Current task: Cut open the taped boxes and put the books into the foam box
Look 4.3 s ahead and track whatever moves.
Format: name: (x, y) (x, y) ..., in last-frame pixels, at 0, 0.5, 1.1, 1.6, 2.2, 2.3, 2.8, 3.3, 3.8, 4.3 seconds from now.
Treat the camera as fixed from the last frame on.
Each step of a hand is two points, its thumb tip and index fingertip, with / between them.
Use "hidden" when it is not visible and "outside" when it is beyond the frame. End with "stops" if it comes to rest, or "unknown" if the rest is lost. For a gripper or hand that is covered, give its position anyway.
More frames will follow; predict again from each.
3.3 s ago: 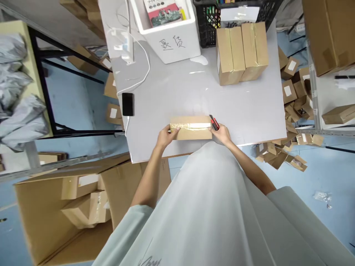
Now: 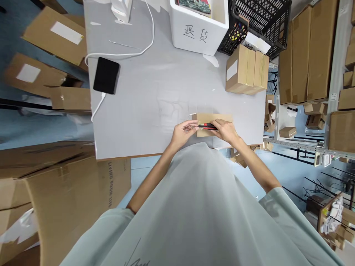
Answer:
small cardboard box: (212, 124) (212, 125) (213, 125) (213, 124) (214, 123) (213, 124) (215, 124) (215, 124) (206, 124) (200, 123)
red and black utility knife: (208, 126) (209, 123) (207, 123) (211, 122) (230, 123) (236, 124) (240, 126) (231, 124) (221, 127) (219, 128)
left hand: (199, 128)/(198, 123) (195, 128)/(194, 123) (197, 130)/(198, 121) (197, 129)/(197, 119) (199, 130)/(198, 120) (199, 130)/(197, 120) (200, 128)/(197, 120) (205, 129)/(198, 119) (208, 126)/(204, 119) (205, 125)/(207, 113)
right hand: (210, 129)/(210, 125) (214, 126)/(211, 123) (213, 124)/(208, 121) (207, 125)/(202, 122) (226, 125)/(219, 125) (233, 126)/(226, 124) (241, 129)/(239, 125) (226, 125)/(226, 125) (219, 127)/(216, 125) (218, 130)/(217, 124)

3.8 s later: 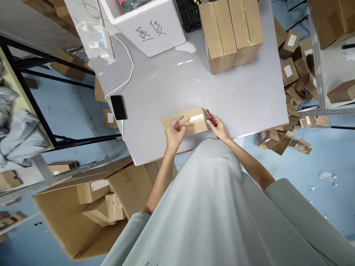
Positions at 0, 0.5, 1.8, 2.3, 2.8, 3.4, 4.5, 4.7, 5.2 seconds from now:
red and black utility knife: (212, 118) (214, 119) (212, 118) (215, 131) (220, 127) (212, 117) (212, 118) (211, 117) (213, 119)
left hand: (187, 125)/(184, 117) (192, 122)/(192, 107) (194, 124)/(192, 112) (196, 124)/(194, 111) (177, 115)/(166, 113) (197, 125)/(193, 108) (196, 122)/(192, 109) stops
right hand: (206, 120)/(208, 117) (208, 123)/(208, 116) (211, 124)/(207, 116) (216, 135)/(214, 127) (216, 128)/(216, 128) (208, 120)/(208, 119) (210, 122)/(209, 115) (210, 121)/(209, 114) (213, 123)/(209, 116)

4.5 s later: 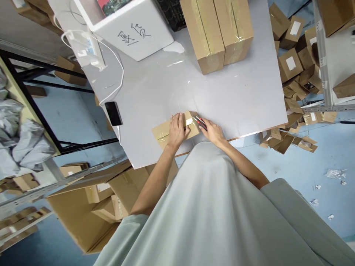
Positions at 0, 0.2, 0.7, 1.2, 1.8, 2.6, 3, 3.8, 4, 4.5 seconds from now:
red and black utility knife: (201, 123) (200, 122) (202, 124) (205, 133) (204, 130) (233, 117) (233, 119) (234, 124) stops
left hand: (188, 126)/(183, 113) (188, 126)/(184, 115) (188, 126)/(185, 114) (183, 125)/(185, 117) (193, 140)/(189, 130) (190, 139)/(191, 132) (171, 148)/(173, 145) (180, 144)/(182, 139) (184, 146)/(184, 133) (170, 148)/(160, 134)
right hand: (201, 126)/(200, 119) (201, 126)/(200, 118) (204, 128)/(201, 120) (207, 136)/(205, 128) (207, 133)/(204, 125) (234, 121)/(236, 116) (212, 122)/(214, 113) (194, 105)/(196, 101) (190, 123)/(188, 107) (208, 134)/(210, 123)

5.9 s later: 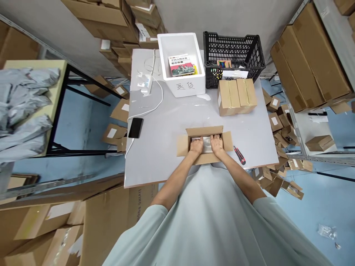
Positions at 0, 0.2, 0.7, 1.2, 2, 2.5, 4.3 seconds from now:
small cardboard box: (205, 145) (205, 145) (205, 145) (205, 145) (205, 145) (205, 145) (268, 141)
colorful yellow book: hidden hidden hidden (208, 140) (155, 162) (161, 166) (176, 161)
white foam wrapping sheet: (206, 144) (207, 145) (207, 144) (207, 140) (153, 162) (159, 166) (176, 161)
left hand: (201, 146)/(202, 139) (201, 146)/(201, 139) (204, 145)/(204, 137) (201, 141)/(201, 140) (151, 163)/(151, 157) (159, 163)/(158, 159) (236, 129)/(235, 127)
right hand: (214, 140)/(212, 138) (213, 144)/(215, 139) (213, 142)/(215, 137) (215, 142)/(220, 134) unknown

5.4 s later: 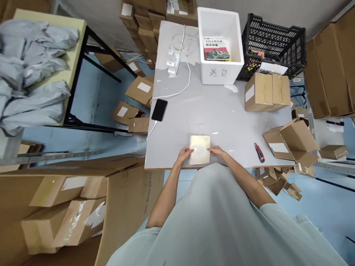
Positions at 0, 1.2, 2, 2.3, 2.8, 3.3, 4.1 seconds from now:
colorful yellow book: (200, 149) (271, 139) (271, 140) (267, 144) (261, 141) (260, 142) (239, 144)
white foam wrapping sheet: (200, 149) (278, 137) (278, 138) (272, 140) (242, 134) (261, 141) (253, 145)
left hand: (196, 147)/(191, 149) (249, 143)/(241, 134) (247, 144)/(235, 129) (255, 146)/(249, 140) (208, 135)/(202, 136) (248, 146)/(242, 140) (234, 144)/(229, 144)

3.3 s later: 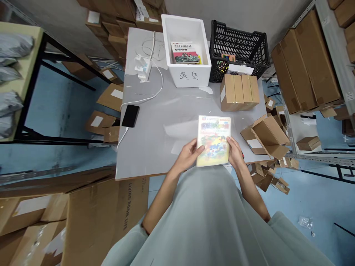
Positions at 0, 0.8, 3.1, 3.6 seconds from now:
colorful yellow book: (214, 140) (200, 145) (212, 141) (221, 150)
white foam wrapping sheet: (205, 139) (205, 145) (175, 141) (204, 140)
left hand: (204, 146)/(204, 141) (195, 145)/(196, 146) (165, 141)/(169, 137) (203, 139)/(200, 139)
right hand: (226, 137)/(222, 137) (215, 138)/(214, 138) (218, 139)/(221, 141) (233, 136)/(232, 134)

